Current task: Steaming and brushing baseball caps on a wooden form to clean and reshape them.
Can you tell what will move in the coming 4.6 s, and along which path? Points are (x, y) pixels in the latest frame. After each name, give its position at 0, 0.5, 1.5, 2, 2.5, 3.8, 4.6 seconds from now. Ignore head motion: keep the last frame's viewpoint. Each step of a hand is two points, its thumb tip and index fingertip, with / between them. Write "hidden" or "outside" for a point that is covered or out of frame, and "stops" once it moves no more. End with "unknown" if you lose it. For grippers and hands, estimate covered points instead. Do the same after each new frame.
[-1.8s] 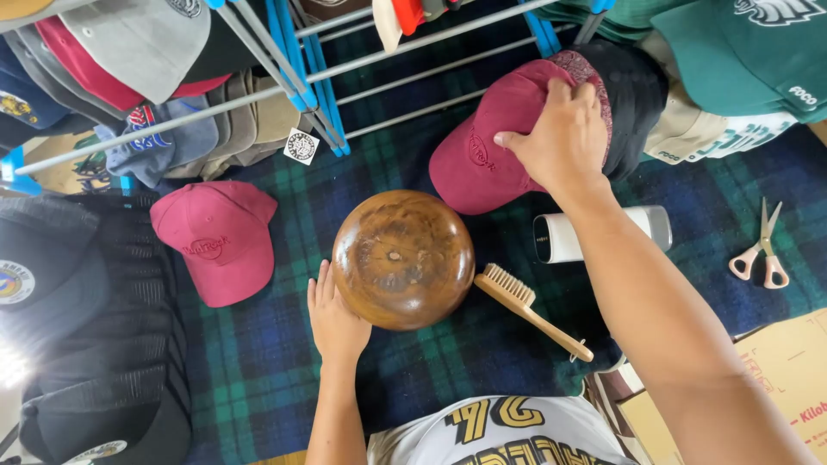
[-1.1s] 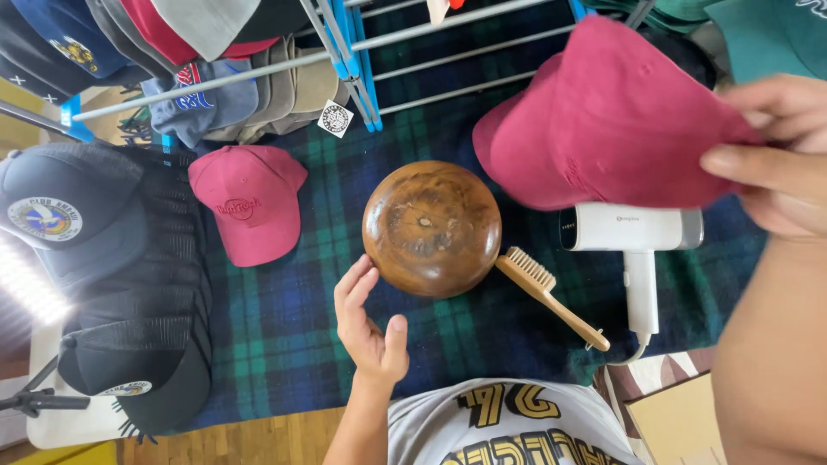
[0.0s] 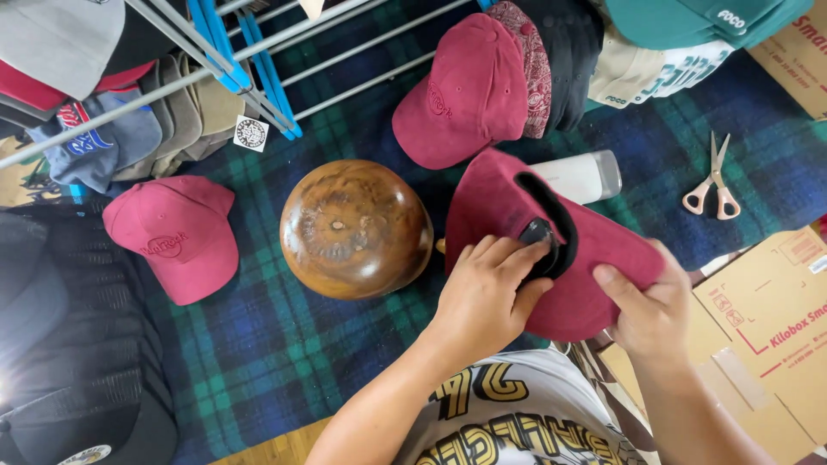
maroon baseball cap: (549, 245) (529, 275) (495, 272) (491, 272) (486, 277) (474, 274) (484, 262)
left hand: (548, 283)/(546, 247) (512, 323)/(495, 313) (483, 302)/(483, 300) (481, 309)/(475, 314) (476, 328)/(481, 328) (463, 326)/(469, 324) (468, 323)/(440, 320)
right hand: (603, 268)/(614, 248) (559, 264)/(596, 223) (513, 281)/(505, 302) (515, 282)/(504, 301) (509, 270)/(497, 292) (498, 297)/(493, 313) (507, 331)/(506, 326)

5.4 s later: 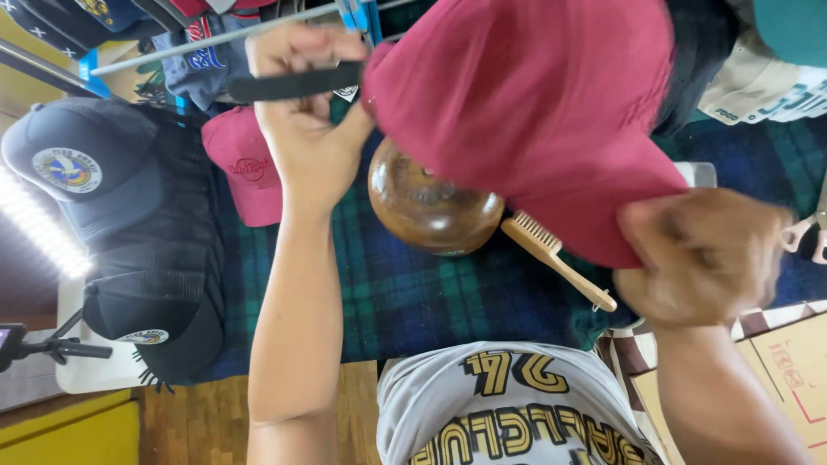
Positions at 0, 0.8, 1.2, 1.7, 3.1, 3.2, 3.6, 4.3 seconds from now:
maroon baseball cap: (530, 110) (452, 193) (432, 200) (433, 199) (443, 184) (436, 162) (426, 155) (424, 150)
round wooden hat form: (434, 204) (434, 204) (422, 125) (424, 127) hidden hidden hidden hidden
left hand: (391, 80)/(320, 45) (385, 216)/(365, 142) (384, 216)/(371, 154) (359, 188)/(385, 130) (344, 185)/(366, 128) (343, 154)/(363, 108) (340, 150)/(363, 114) (329, 134)/(358, 88)
right hand: (670, 238)/(635, 222) (474, 278)/(478, 240) (420, 281)/(481, 158) (494, 173)/(460, 109) (506, 155)/(472, 93) (498, 120)/(472, 73) (474, 110)/(451, 75) (475, 120)/(457, 64)

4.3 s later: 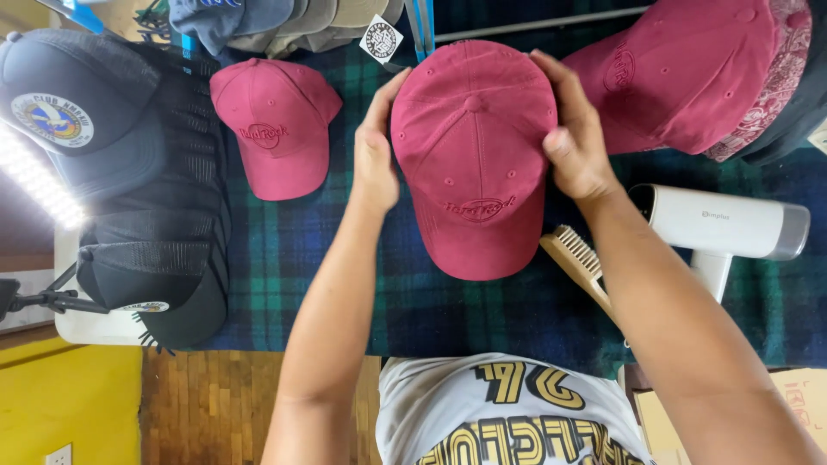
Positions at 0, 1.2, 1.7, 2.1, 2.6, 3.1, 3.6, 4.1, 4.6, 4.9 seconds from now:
maroon baseball cap: (474, 155) (475, 164) (476, 154) (479, 150) (492, 143) (494, 142) (491, 158) stops
wooden brush: (581, 269) (579, 266) (604, 244) (546, 273) (479, 262) (427, 280) (561, 232) (535, 253) (523, 255) (529, 245)
left hand: (366, 133)/(405, 66) (470, 57)/(489, 47) (411, 202)/(370, 173) (435, 246)/(424, 215) (433, 255)/(430, 217) (415, 256)/(431, 226) (442, 258)/(438, 225) stops
right hand: (553, 141)/(536, 53) (557, 299)/(597, 263) (592, 253)/(625, 215) (552, 293)/(566, 257) (506, 280)/(504, 243) (459, 302)/(444, 255) (583, 256)/(593, 219) (546, 272)/(561, 239) (536, 280)/(548, 245) (557, 262)/(553, 233)

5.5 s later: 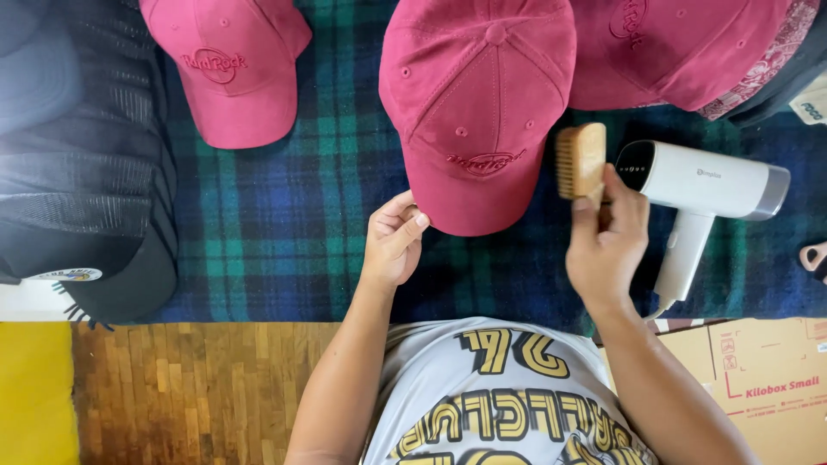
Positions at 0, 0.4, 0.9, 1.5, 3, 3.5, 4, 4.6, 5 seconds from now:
maroon baseball cap: (476, 106) (481, 100) (479, 88) (486, 97) (477, 102) (461, 112) (482, 84) (479, 98) (477, 97)
wooden brush: (585, 174) (499, 220) (414, 225) (688, 15) outside (364, 21) (435, 190) (618, 122) (590, 165)
left hand: (428, 215)/(427, 183) (431, 215)/(427, 182) (423, 217)/(419, 191) outside outside outside outside outside/(402, 22) outside/(397, 20)
right hand: (586, 200)/(609, 168) (525, 249)/(531, 211) (453, 241)/(430, 208) (641, 69)/(675, 17) outside (431, 54)/(428, 8) (450, 208)/(422, 180) (592, 168)/(626, 124) (558, 204)/(589, 168)

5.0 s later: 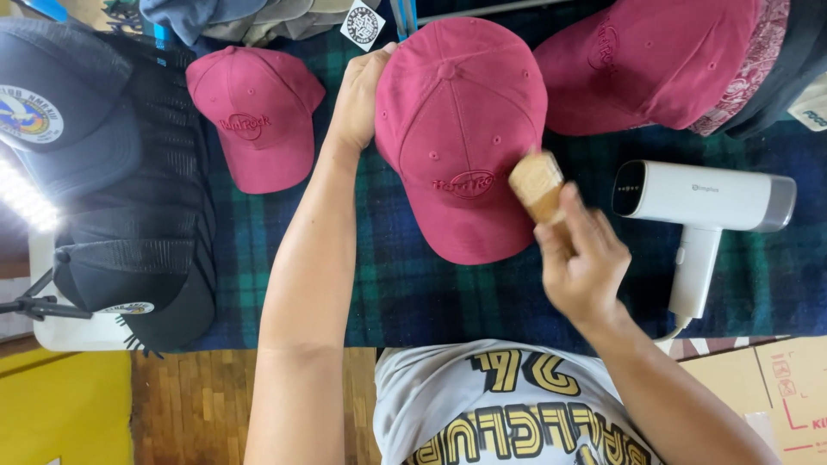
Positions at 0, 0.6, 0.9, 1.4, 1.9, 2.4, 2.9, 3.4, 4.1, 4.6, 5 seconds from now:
maroon baseball cap: (461, 136) (460, 138) (458, 136) (461, 135) (471, 132) (457, 131) (453, 161) (439, 192) (475, 190) (481, 185) (495, 203)
wooden brush: (543, 194) (417, 311) (427, 315) (573, 212) (584, 218) stops
left hand: (393, 42)/(383, 80) (387, 41)/(420, 41) (371, 45)/(382, 39) (381, 130)/(353, 72) (392, 122)/(391, 48) (319, 125)/(340, 63) (318, 113)/(393, 93) (380, 70)/(451, 97) (495, 229)/(432, 75) (488, 261)/(417, 142) (504, 200)/(527, 164)
right hand: (540, 227)/(564, 193) (443, 328)/(421, 294) (470, 325)/(431, 296) (572, 265)/(571, 207) (589, 44)/(510, 22) (549, 65)/(498, 50) (569, 124)/(523, 91) (530, 169)/(523, 172) (566, 126)/(562, 75) (540, 150)/(493, 97) (696, 225)/(761, 225)

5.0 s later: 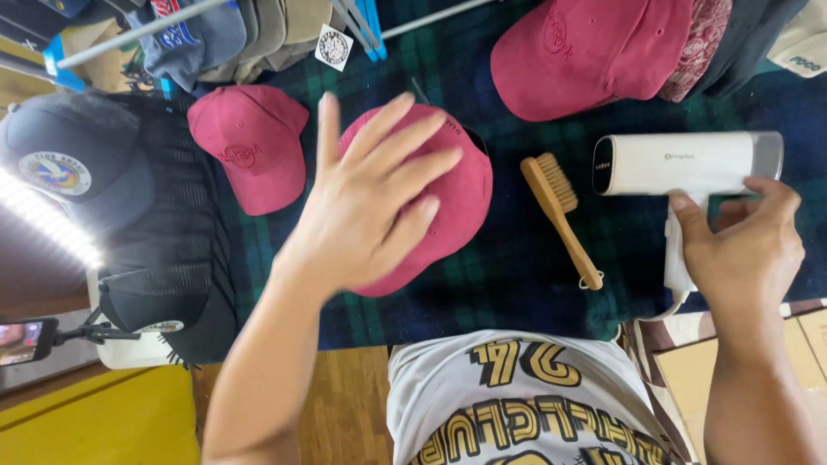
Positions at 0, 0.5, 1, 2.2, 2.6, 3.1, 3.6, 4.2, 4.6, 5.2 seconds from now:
maroon baseball cap: (426, 200) (412, 215) (405, 212) (402, 203) stops
white handheld steamer: (687, 164) (690, 162) (654, 276) (549, 286) (547, 293) (548, 287) (544, 294) (545, 297) (551, 279) (550, 281)
left hand: (431, 197)/(454, 160) (471, 151)/(428, 144) (473, 133)/(463, 98) (425, 129)/(424, 99) (423, 132)/(427, 104) (421, 130)/(426, 103) (423, 132)/(421, 116) (420, 133)/(425, 105) (419, 129)/(425, 116) (418, 132)/(424, 102)
right hand: (679, 195)/(752, 187) (660, 220)/(676, 222) (593, 326)/(602, 286) (505, 330)/(546, 258) (492, 319)/(528, 252) (500, 310)/(532, 251) (492, 298)/(517, 246) (497, 301)/(516, 257) (508, 302)/(527, 265) (506, 307)/(531, 259)

